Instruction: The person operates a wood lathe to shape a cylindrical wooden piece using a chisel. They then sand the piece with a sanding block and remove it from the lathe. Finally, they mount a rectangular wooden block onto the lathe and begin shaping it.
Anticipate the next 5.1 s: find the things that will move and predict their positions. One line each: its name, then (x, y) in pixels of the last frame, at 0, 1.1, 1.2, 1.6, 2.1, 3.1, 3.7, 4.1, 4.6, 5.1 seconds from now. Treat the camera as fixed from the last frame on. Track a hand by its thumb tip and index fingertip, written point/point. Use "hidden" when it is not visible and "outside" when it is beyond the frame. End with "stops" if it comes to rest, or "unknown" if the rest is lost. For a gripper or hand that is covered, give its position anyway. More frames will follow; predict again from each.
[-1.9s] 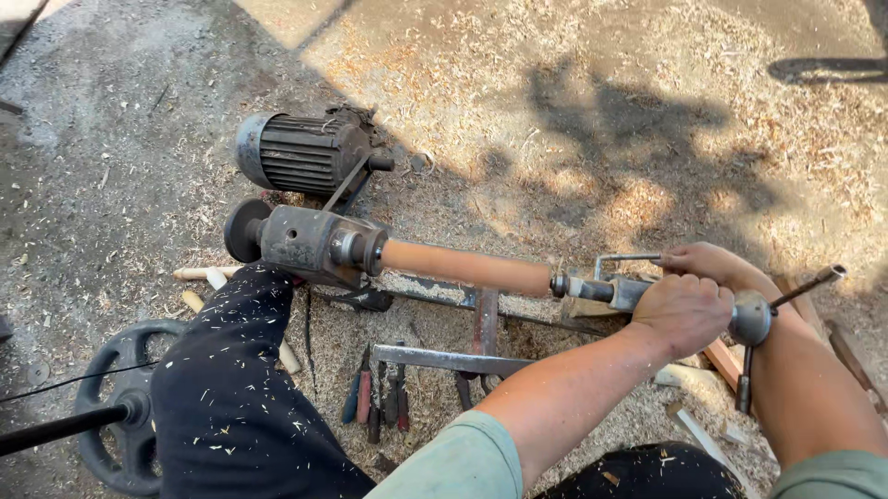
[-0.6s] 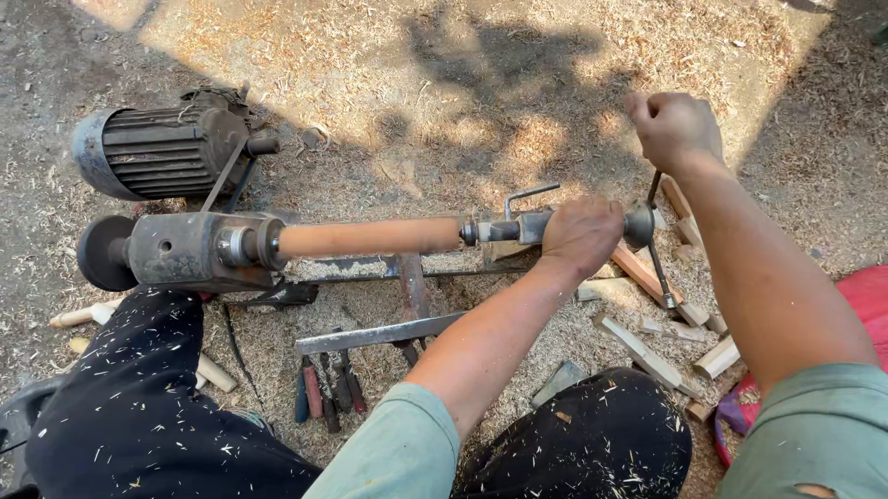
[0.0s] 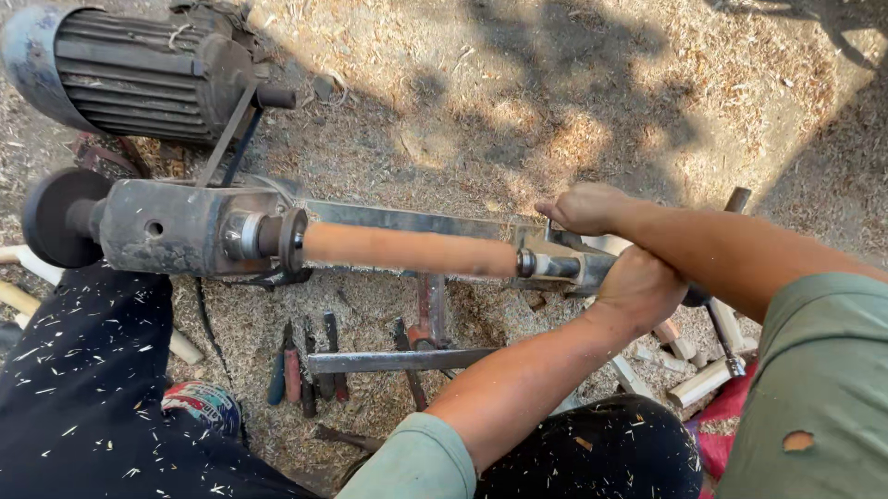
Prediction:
flat chisel with reddish-brown handle: (415, 383) (415, 383) (415, 383) (415, 383) (415, 383) (415, 383) (415, 383) (415, 383) (442, 405) (476, 478)
metal tailstock handwheel with spokes: (697, 288) (697, 288) (697, 288) (697, 288) (716, 323) (734, 339) stops
metal tool rest bar: (402, 360) (402, 360) (402, 360) (402, 360) (402, 360) (482, 300) (476, 331) (470, 331) (461, 335) (461, 335)
L-shaped silver locking lever: (549, 222) (605, 254) stops
dark bent clamp handle: hidden hidden hidden hidden hidden (460, 434) (459, 410) (456, 358) (451, 367) (451, 367)
left hand: (677, 284)/(677, 273) (671, 284)/(667, 282) (664, 277)/(659, 275) (678, 279)/(676, 272) (705, 338)/(723, 301) (474, 299)/(455, 299) (470, 312)/(458, 317) (464, 314)/(447, 312) (397, 382)/(378, 372) (485, 343)/(505, 369)
right hand: (537, 220)/(572, 235) (819, 161)/(790, 156) (813, 201)/(777, 192) (664, 198)/(673, 218) (796, 297)/(786, 296) (487, 351)/(493, 345) (461, 339)/(472, 337) (450, 314)/(460, 313) (429, 371)/(445, 371) (492, 381)/(476, 396)

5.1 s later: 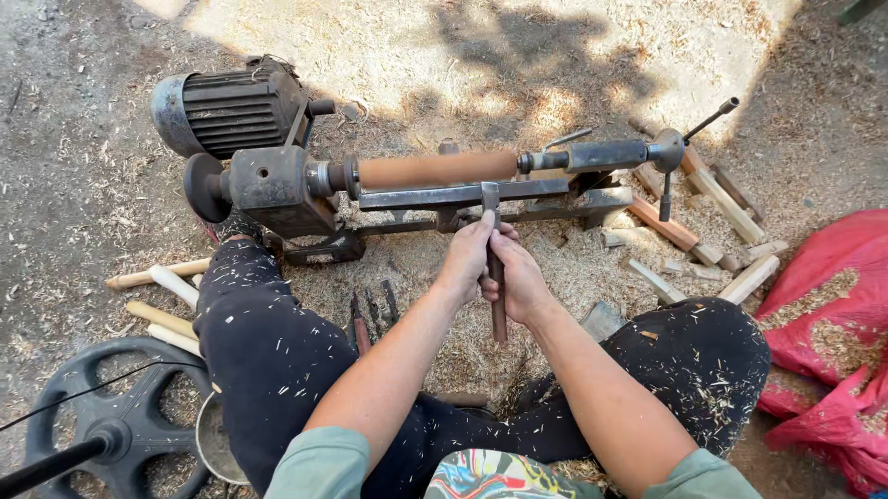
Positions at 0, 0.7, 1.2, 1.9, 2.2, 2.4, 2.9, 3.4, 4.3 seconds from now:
flat chisel with reddish-brown handle: (495, 263) (494, 253) (474, 253) (499, 250) (511, 246) (508, 249) (482, 253) (484, 251) (512, 252)
left hand: (485, 214)/(507, 235) (479, 205)/(502, 230) (453, 209)/(478, 231) (479, 204)/(503, 228) (491, 203)/(514, 227) (487, 203)/(511, 226) (464, 206)/(488, 228) (466, 206)/(490, 229) (493, 205)/(515, 229)
right hand: (496, 230)/(487, 247) (495, 219)/(482, 232) (470, 217)/(458, 233) (494, 216)/(482, 231) (508, 213)/(494, 229) (504, 214)/(493, 231) (479, 216)/(463, 233) (482, 218)/(468, 232) (509, 213)/(498, 233)

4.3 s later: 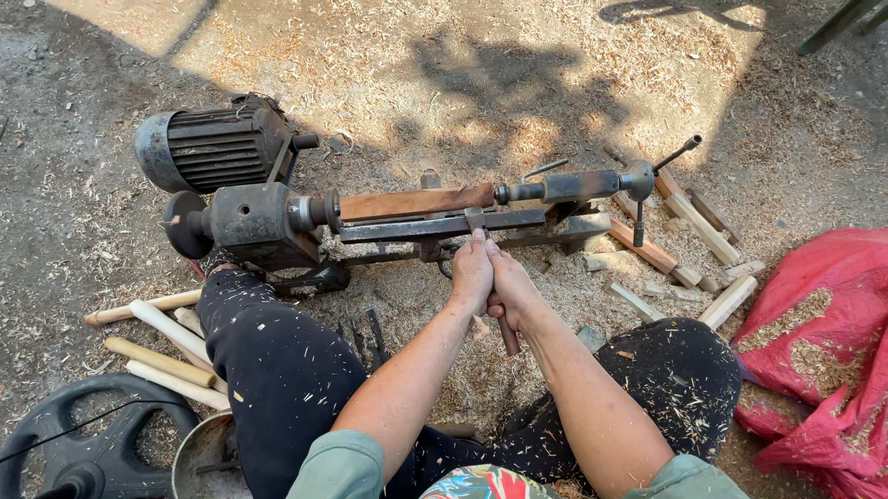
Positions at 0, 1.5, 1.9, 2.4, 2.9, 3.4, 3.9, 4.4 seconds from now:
flat chisel with reddish-brown handle: (493, 280) (459, 283) (448, 281) (431, 291) (444, 280) (461, 322) (458, 361) (458, 361)
metal tailstock handwheel with spokes: (637, 180) (637, 180) (637, 180) (638, 162) (634, 162) (646, 165) (651, 182) (640, 173)
left hand: (476, 231)/(498, 255) (447, 232)/(469, 255) (434, 233)/(456, 256) (428, 246)/(445, 270) (446, 243)/(460, 269) (476, 319)/(459, 319) (481, 300)/(470, 303) (469, 297)/(463, 302)
right hand: (491, 240)/(481, 259) (461, 245)/(443, 260) (449, 246)/(435, 260) (635, 195)/(626, 206) (607, 108)/(617, 98) (684, 156)/(694, 179) (673, 148)/(644, 157) (661, 179)/(638, 183)

